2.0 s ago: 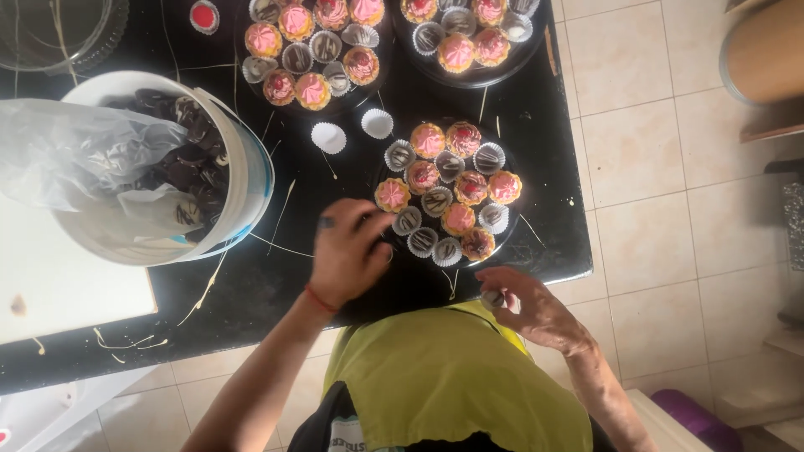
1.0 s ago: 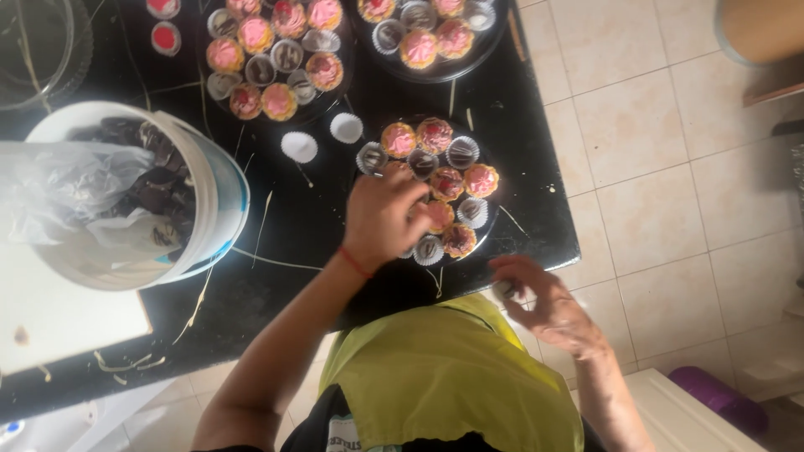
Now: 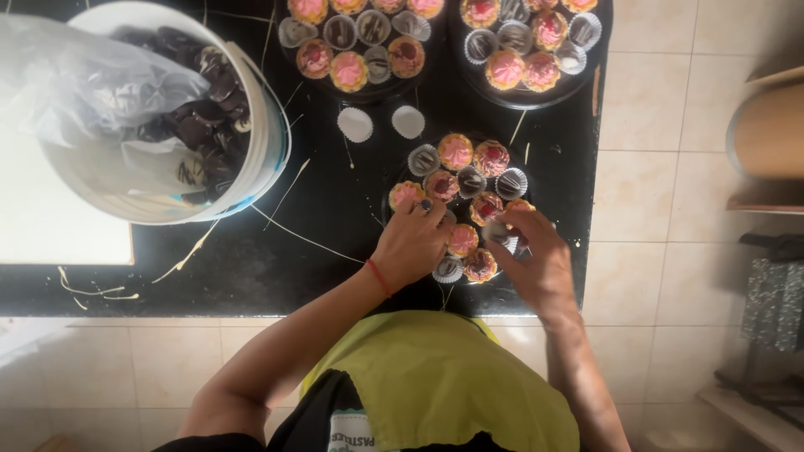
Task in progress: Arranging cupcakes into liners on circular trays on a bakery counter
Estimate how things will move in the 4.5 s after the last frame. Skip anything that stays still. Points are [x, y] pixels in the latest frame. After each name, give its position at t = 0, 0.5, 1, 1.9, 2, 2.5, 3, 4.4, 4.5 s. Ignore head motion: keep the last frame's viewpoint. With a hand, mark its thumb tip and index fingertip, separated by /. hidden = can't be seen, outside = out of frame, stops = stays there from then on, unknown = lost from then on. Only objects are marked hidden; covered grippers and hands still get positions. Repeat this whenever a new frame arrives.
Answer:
chocolate sweet in paper liner: [498, 230] [464, 213] stops
left hand: [445, 233]/[445, 225] [437, 234]/[438, 226] [436, 232]/[436, 230] [436, 232]/[434, 227] [435, 232]/[433, 228] [436, 233]/[438, 222] [418, 159]/[428, 123] [459, 145]/[471, 114] [458, 142]/[470, 108]
right hand: [488, 242]/[499, 218] [452, 222]/[464, 204] [448, 219]/[467, 204] [464, 218]/[469, 209] [458, 216]/[465, 207] [464, 213]/[473, 200] [557, 201]/[549, 195] [538, 136]/[513, 147] [550, 128]/[525, 138]

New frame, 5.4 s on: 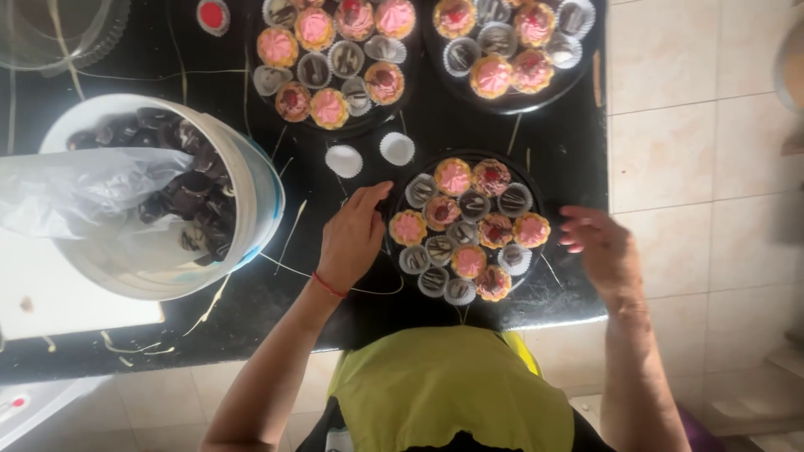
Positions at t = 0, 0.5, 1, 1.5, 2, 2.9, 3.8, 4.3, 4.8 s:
empty white paper liner: [397, 148] [397, 148] [397, 148] [397, 148] [401, 147] [345, 164] hidden hidden hidden
white bucket of chocolates: [161, 197] [161, 197] [161, 197] [161, 197] [161, 197] [161, 197] [161, 197] [125, 159] [86, 123]
left hand: [376, 215]/[392, 184] [381, 236]/[391, 198] [426, 310]/[408, 241] [434, 302]/[405, 238] [386, 161]/[394, 164] [352, 171]/[343, 179] [330, 248]/[326, 221] [267, 227]/[262, 201] [264, 222]/[253, 192]
right hand: [581, 227]/[569, 209] [572, 239]/[554, 217] [529, 286]/[576, 227] [499, 308]/[558, 254] [518, 298]/[568, 236] [529, 297]/[579, 235] [533, 295]/[582, 232] [541, 296]/[589, 235] [542, 291]/[594, 230]

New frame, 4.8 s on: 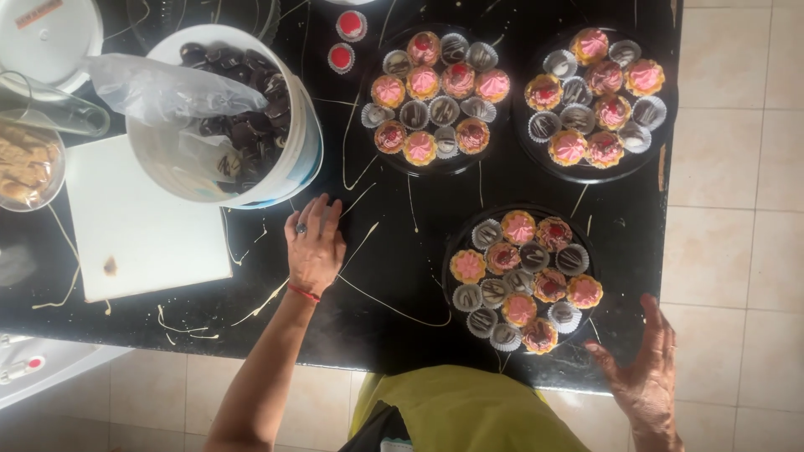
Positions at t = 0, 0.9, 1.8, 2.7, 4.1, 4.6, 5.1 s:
round black tray of pastries: [436, 99] [436, 98] [434, 100] [431, 133] [432, 150] stops
left hand: [338, 232]/[339, 203] [371, 142]/[351, 105] [354, 113]/[347, 85] [354, 138]/[350, 115] [378, 105]/[380, 106] [378, 101]/[383, 105] [369, 107]/[369, 101]
right hand: [591, 347]/[649, 297] [503, 173]/[517, 116] [515, 70]/[530, 27] [501, 79]/[501, 39] [475, 78]/[459, 26] [459, 86]/[445, 39] [477, 78]/[465, 22]

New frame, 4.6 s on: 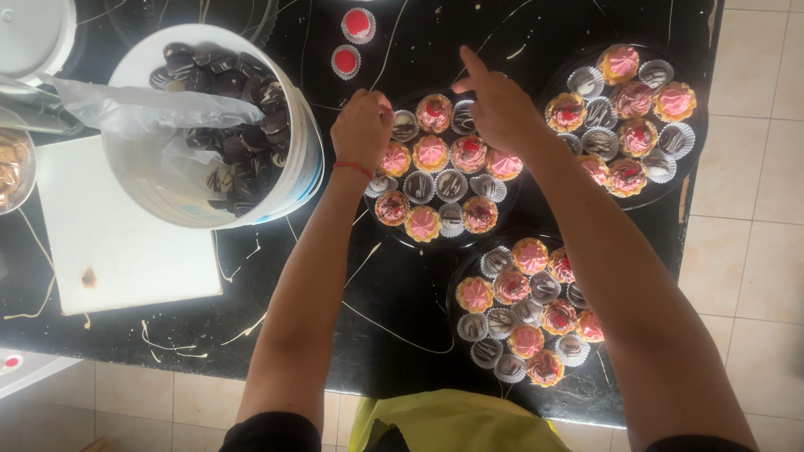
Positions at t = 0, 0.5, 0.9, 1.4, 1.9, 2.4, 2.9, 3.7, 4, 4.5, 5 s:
white bucket of chocolates: [211, 127] [211, 127] [211, 127] [212, 128] [195, 89] [189, 78] stops
left hand: [385, 110]/[390, 113] [376, 119]/[374, 110] [366, 172]/[359, 154] [297, 227]/[288, 209] [273, 192]/[256, 172] [437, 258]/[432, 230] [426, 238]/[423, 230] [347, 208]/[339, 182] [360, 214]/[363, 192] [346, 186]/[349, 169] [349, 186]/[351, 167]
right hand: [476, 102]/[463, 49] [496, 95]/[487, 32] [509, 103]/[503, 43] [739, 296]/[737, 285] [771, 389]/[723, 382] [689, 355]/[685, 336] [680, 340]/[674, 327] [708, 351]/[712, 341] [701, 350]/[706, 337] [703, 353]/[713, 343] [707, 347]/[713, 335]

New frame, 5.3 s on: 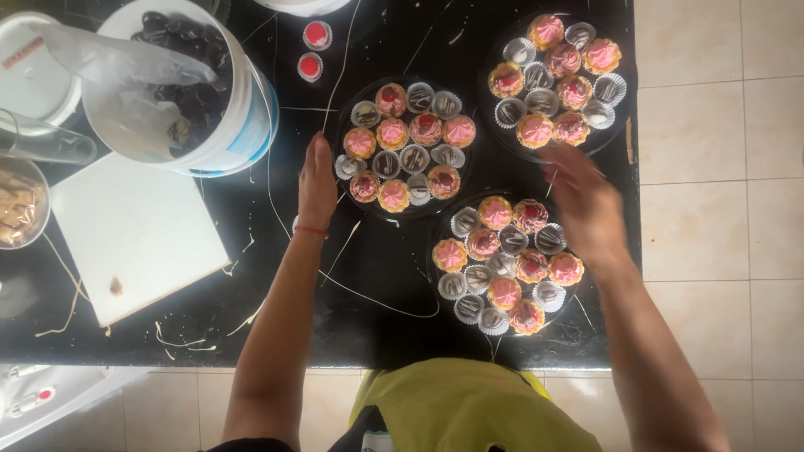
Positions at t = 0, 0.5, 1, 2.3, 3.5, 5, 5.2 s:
left hand: [320, 140]/[322, 132] [340, 96]/[343, 88] [359, 88]/[357, 79] [372, 190]/[389, 171] [431, 269]/[431, 246] [230, 220]/[227, 202] [187, 172]/[183, 162]
right hand: [562, 184]/[554, 149] [492, 144]/[486, 101] [478, 136]/[478, 105] [616, 225]/[619, 176] [604, 301]/[612, 255] [629, 299]/[646, 292] [622, 314]/[642, 310]

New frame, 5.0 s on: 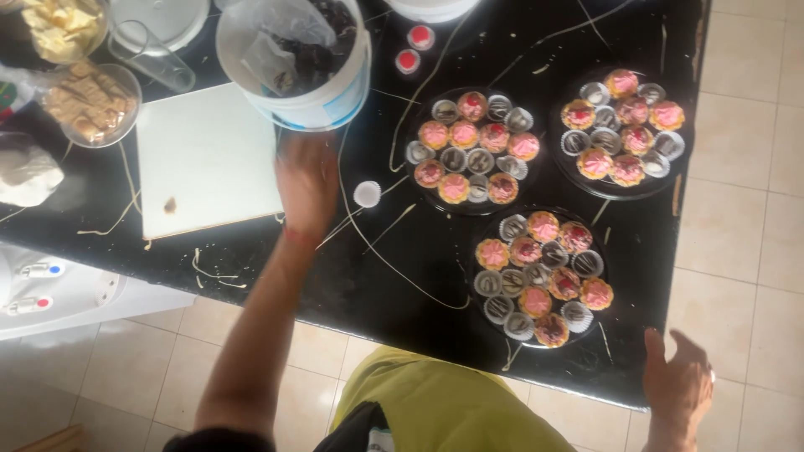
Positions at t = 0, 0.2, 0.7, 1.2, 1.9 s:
clear plastic bag: [279, 31] [279, 31] [296, 23] [318, 62] [311, 79]
left hand: [327, 153]/[332, 136] [303, 103]/[304, 93] outside [341, 71]/[293, 27] [312, 34]/[292, 6]
right hand: [654, 332]/[669, 332] [643, 347]/[660, 350] [661, 354]/[682, 361] [462, 208]/[474, 184] [382, 203]/[388, 179]

